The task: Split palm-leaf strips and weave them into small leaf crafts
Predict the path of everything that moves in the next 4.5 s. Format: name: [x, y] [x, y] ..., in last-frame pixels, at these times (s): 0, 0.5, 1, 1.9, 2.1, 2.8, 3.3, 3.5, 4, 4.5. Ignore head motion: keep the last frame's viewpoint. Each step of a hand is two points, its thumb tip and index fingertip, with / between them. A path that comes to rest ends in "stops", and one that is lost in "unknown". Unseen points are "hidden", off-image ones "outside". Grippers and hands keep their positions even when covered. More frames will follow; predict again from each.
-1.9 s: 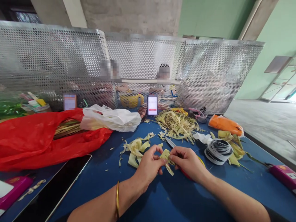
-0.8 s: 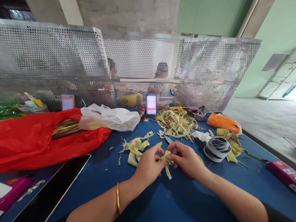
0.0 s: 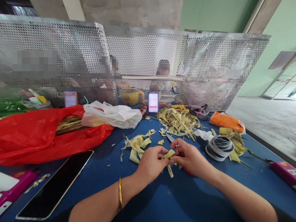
small woven palm-leaf craft: [169, 157] [167, 152] [168, 153] [166, 150] [167, 150] [167, 151] [168, 154] [168, 153] [176, 165] [180, 168]
left hand: [173, 159]/[169, 156] [171, 155]/[168, 154] [171, 156]/[170, 154] [169, 149]/[166, 151] [168, 151]/[163, 150] [169, 152]/[163, 148] [172, 153]/[165, 151] [176, 155]/[168, 152] [179, 167]/[178, 172] [187, 171]/[182, 183]
right hand: [170, 159]/[172, 150] [170, 153]/[174, 153] [170, 153]/[173, 147] [171, 150]/[171, 151] [173, 151]/[172, 155] [176, 152]/[174, 155] [172, 152]/[172, 150] [169, 153]/[171, 145] [170, 150]/[174, 156] [170, 148]/[175, 154]

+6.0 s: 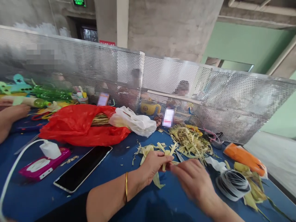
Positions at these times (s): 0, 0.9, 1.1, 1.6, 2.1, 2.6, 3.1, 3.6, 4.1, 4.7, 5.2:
small woven palm-leaf craft: [168, 156] [172, 162] [172, 163] [170, 161] [174, 171] [177, 179] [174, 175] [171, 162] [174, 166] [171, 161] [171, 162]
left hand: [176, 156]/[172, 162] [176, 163]/[176, 166] [175, 162]/[176, 165] [172, 153]/[173, 160] [180, 171]/[176, 178] [183, 179]/[179, 185] [179, 175]/[177, 180] [178, 163]/[174, 166] [180, 169]/[175, 164] [175, 162]/[173, 158] [177, 164]/[174, 163]
right hand: [179, 171]/[171, 167] [169, 191]/[165, 191] [167, 191]/[163, 191] [179, 164]/[178, 165] [178, 163]/[177, 162] [179, 160]/[181, 169] [178, 160]/[181, 169] [173, 182]/[164, 173] [175, 185]/[168, 188] [177, 171]/[176, 165] [177, 172]/[178, 182]

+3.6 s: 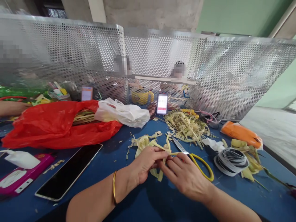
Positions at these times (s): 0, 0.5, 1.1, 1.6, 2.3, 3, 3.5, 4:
small woven palm-leaf craft: [166, 152] [169, 155] [166, 150] [166, 151] [166, 153] [171, 169] [174, 170] [165, 153]
left hand: [174, 152]/[170, 155] [176, 158]/[171, 152] [170, 151]/[168, 146] [173, 152]/[170, 151] [169, 144]/[170, 153] [177, 164]/[171, 174] [180, 167]/[174, 178] [173, 152]/[168, 156]
right hand: [169, 172]/[159, 164] [171, 176]/[165, 178] [173, 160]/[172, 154] [173, 161]/[175, 171] [176, 146]/[177, 156] [176, 148]/[174, 146] [174, 151]/[176, 160] [172, 158]/[173, 165]

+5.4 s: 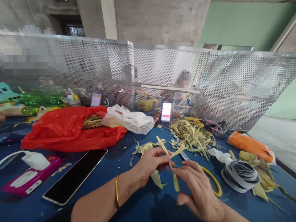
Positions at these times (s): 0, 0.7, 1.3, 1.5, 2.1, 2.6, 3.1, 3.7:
small woven palm-leaf craft: [170, 158] [168, 157] [180, 186] [174, 183] [174, 167] [174, 167] [171, 170] [170, 159]
left hand: [174, 158]/[173, 157] [170, 152]/[170, 155] [183, 187]/[184, 192] [179, 174]/[179, 187] [176, 166]/[181, 170] [180, 168]/[179, 165] [181, 172]/[182, 168] [172, 161]/[173, 159]
right hand: [181, 198]/[174, 175] [176, 171]/[177, 168] [177, 163]/[178, 168] [181, 160]/[182, 167] [181, 170]/[175, 172] [172, 187]/[164, 180] [173, 180]/[169, 184] [189, 153]/[189, 153]

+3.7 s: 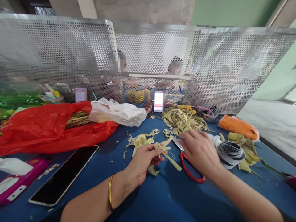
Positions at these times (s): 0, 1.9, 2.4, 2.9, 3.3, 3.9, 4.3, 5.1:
small woven palm-leaf craft: [162, 148] [167, 155] [162, 147] [153, 138] [158, 142] [161, 144] [162, 147] [159, 142]
thin white tissue: [214, 139] hidden [178, 115] [164, 127] [164, 127] [166, 129] [165, 126] [208, 137]
left hand: [164, 150]/[165, 147] [167, 155]/[168, 152] [162, 146]/[163, 145] [156, 137]/[156, 138] [161, 143]/[163, 140] [162, 146]/[162, 148] [163, 148]/[163, 151] [161, 142]/[161, 145]

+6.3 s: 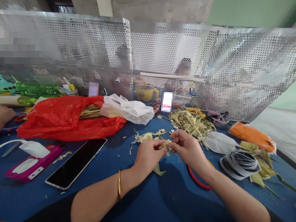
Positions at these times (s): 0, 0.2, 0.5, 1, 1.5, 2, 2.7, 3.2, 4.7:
small woven palm-leaf craft: [166, 146] [166, 146] [168, 152] [171, 157] [174, 163] [168, 148] [168, 148] [170, 154] [164, 143]
left hand: [169, 148]/[170, 145] [169, 148]/[170, 148] [168, 154]/[170, 159] [169, 160]/[174, 159] [171, 165]/[175, 164] [169, 152]/[171, 152] [171, 150]/[173, 150] [172, 159]/[172, 161] [169, 146]/[165, 150]
right hand: [168, 144]/[170, 140] [167, 144]/[167, 144] [168, 146]/[171, 148] [171, 152]/[174, 155] [172, 139]/[176, 145] [170, 141]/[176, 146] [170, 144]/[170, 139] [169, 144]/[171, 149] [162, 161]/[159, 157]

